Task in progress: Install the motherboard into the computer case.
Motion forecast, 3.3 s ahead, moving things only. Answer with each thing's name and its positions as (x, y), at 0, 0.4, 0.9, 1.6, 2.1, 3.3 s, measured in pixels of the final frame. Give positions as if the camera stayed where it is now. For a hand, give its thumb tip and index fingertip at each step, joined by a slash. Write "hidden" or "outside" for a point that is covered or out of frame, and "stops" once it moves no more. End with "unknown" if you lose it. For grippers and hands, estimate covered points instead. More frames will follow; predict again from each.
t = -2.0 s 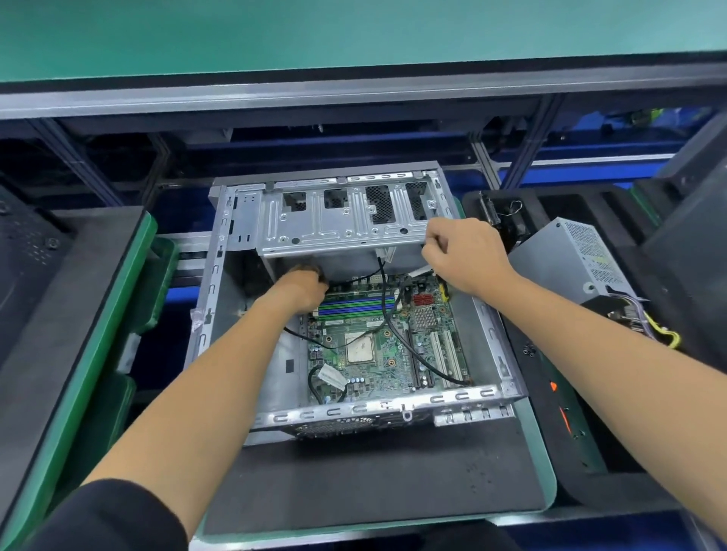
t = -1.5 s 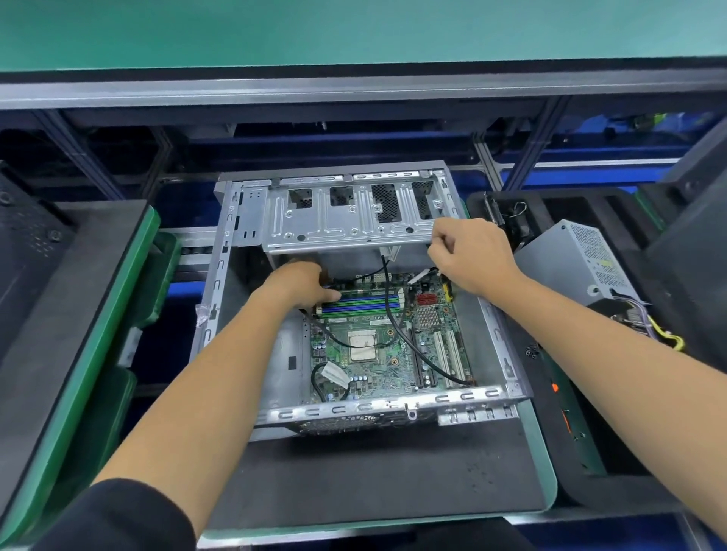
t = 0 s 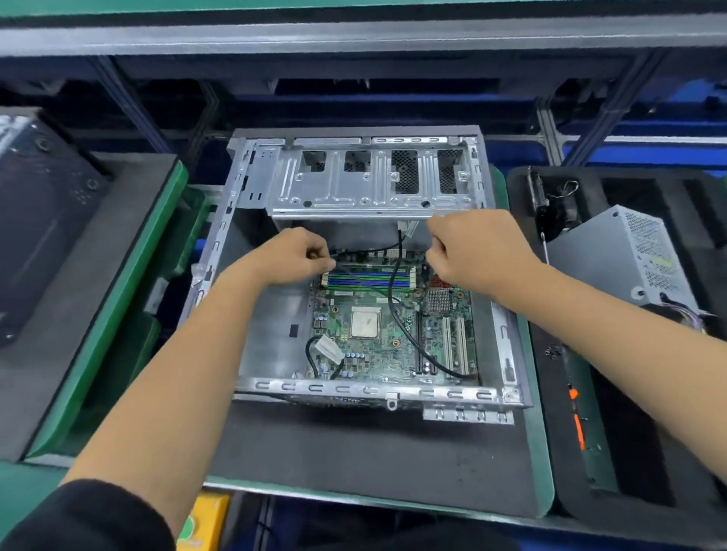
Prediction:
long thick black cable: (402, 327) (402, 327) (402, 327) (402, 327) (384, 337) (458, 320)
thin black cable: (373, 289) (366, 300) (364, 302) (375, 308) (383, 312) (383, 312)
left hand: (335, 261)/(324, 270) (322, 264)/(327, 269) (341, 360)/(339, 347) (355, 262)/(353, 267) (411, 255)/(394, 254) (423, 268)/(445, 260)
right hand: (438, 238)/(450, 242) (427, 258)/(433, 260) (431, 261)/(437, 265) (443, 217)/(429, 230) (458, 200)/(441, 212) (450, 202)/(437, 212)

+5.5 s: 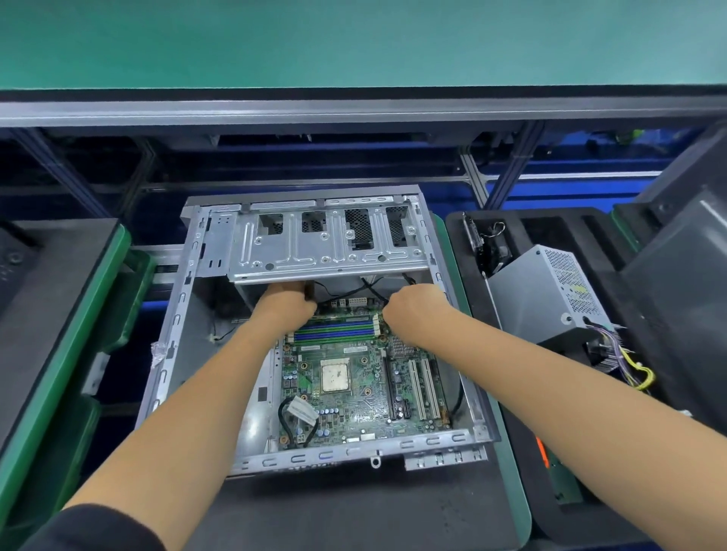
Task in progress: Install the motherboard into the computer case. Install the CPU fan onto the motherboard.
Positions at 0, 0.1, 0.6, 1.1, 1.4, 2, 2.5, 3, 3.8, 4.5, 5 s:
black CPU fan with heatsink and purple label: hidden hidden hidden hidden hidden (643, 341) (643, 341) (643, 341) (663, 312) (683, 282) (634, 129)
long thick black cable: (386, 301) (385, 302) (425, 369) (406, 344) (407, 349) (407, 382) stops
left hand: (310, 298)/(301, 312) (321, 303)/(308, 312) (347, 322)/(338, 334) (411, 261)/(402, 290) (415, 228)/(421, 229) (520, 252)/(525, 258) (545, 252)/(543, 257) (642, 299)/(636, 295) (626, 318)/(619, 316) (632, 258)/(652, 237) (594, 211)/(569, 125)
right hand: (411, 311)/(410, 319) (411, 317)/(410, 324) (360, 316)/(361, 323) (445, 224)/(444, 232) (497, 221)/(488, 226) (614, 230)/(600, 233) (670, 261)/(650, 263) (632, 319)/(622, 311) (593, 350)/(585, 326) (683, 303)/(665, 246) (609, 182)/(632, 100)

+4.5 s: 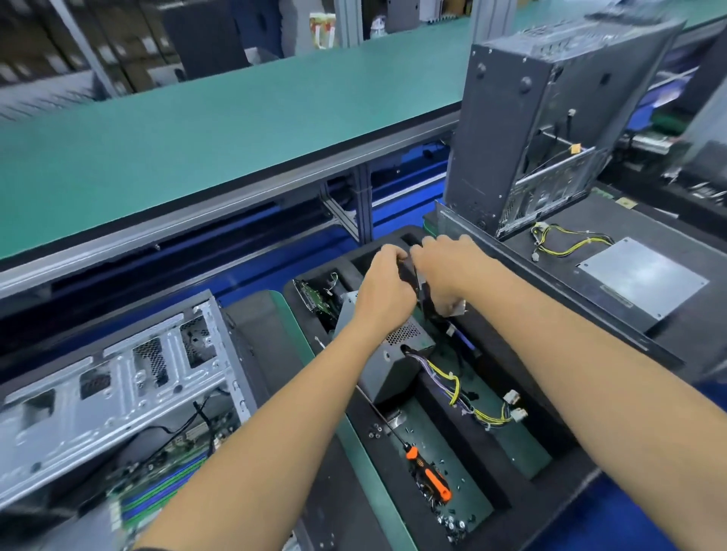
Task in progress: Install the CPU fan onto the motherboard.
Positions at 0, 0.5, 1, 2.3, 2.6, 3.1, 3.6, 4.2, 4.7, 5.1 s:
black CPU fan with heatsink and purple label: (432, 295) (257, 228) (87, 326) (132, 528) (138, 530) outside outside outside (148, 535) outside
left hand: (399, 286)/(408, 260) (309, 282)/(264, 213) (124, 382)/(134, 307) (87, 537)/(131, 516) (109, 528)/(92, 549) outside outside outside outside unknown
right hand: (453, 305)/(425, 261) (282, 267)/(280, 188) (121, 341)/(122, 275) outside/(137, 485) outside/(151, 480) outside/(144, 508) outside/(145, 513) outside/(144, 518) outside/(159, 495) outside/(137, 515)

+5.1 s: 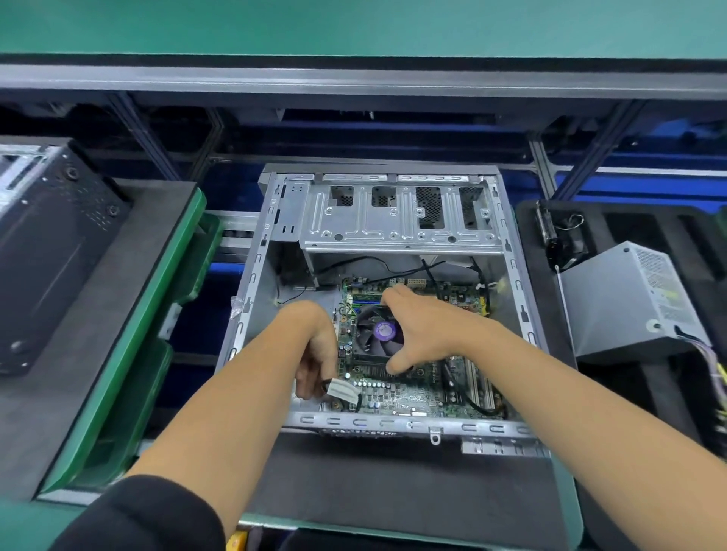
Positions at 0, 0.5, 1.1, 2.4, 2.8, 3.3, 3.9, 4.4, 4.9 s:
right hand: (388, 370)/(388, 314) (400, 381)/(381, 313) (400, 381)/(383, 315) (396, 381)/(378, 315) stops

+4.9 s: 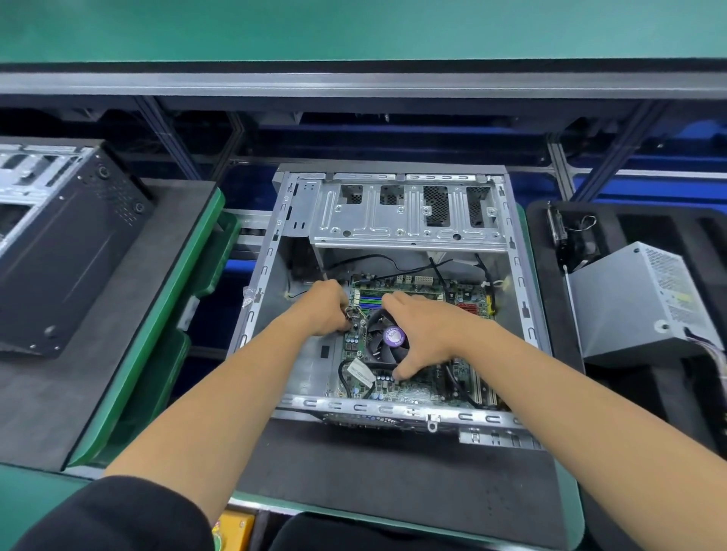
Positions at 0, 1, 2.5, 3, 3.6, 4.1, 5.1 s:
left hand: (348, 326)/(335, 322) (352, 328)/(340, 322) (348, 326)/(342, 324) (341, 311)/(348, 304) (350, 313)/(339, 319) (350, 312)/(337, 314) (352, 322)/(339, 318)

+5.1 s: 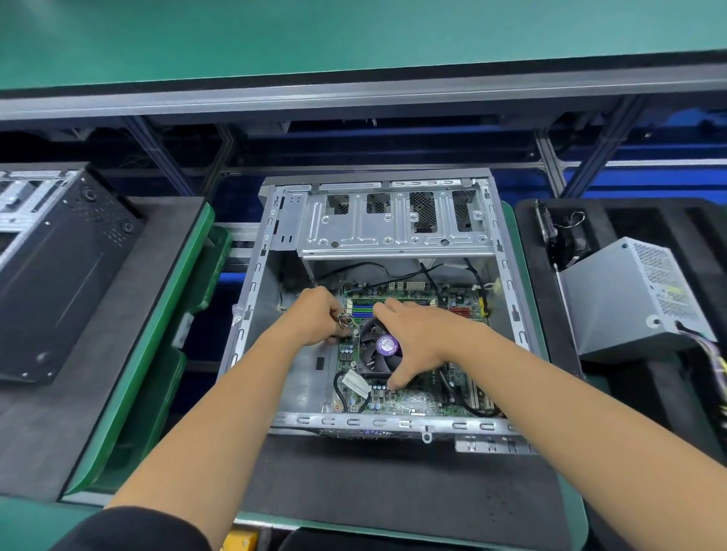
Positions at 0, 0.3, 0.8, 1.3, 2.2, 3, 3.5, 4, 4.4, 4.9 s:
long thick black cable: (444, 381) (444, 381) (444, 381) (444, 381) (444, 381) (444, 381) (444, 381) (444, 381) (439, 357) (432, 360)
left hand: (346, 333)/(333, 329) (339, 337)/(330, 329) (342, 335)/(332, 330) (339, 332)/(332, 331) (339, 331)/(332, 328) (333, 330)/(332, 328) (335, 325)/(331, 327) (331, 324)/(338, 325) (410, 390)/(414, 320) (398, 387)/(398, 333)
right hand: (389, 386)/(374, 315) (388, 387)/(376, 318) (389, 386)/(372, 311) (388, 386)/(374, 314) (390, 387)/(377, 320) (389, 387)/(375, 319) (389, 386)/(375, 317) (373, 337)/(386, 310) (427, 281)/(419, 281) (420, 285)/(416, 284)

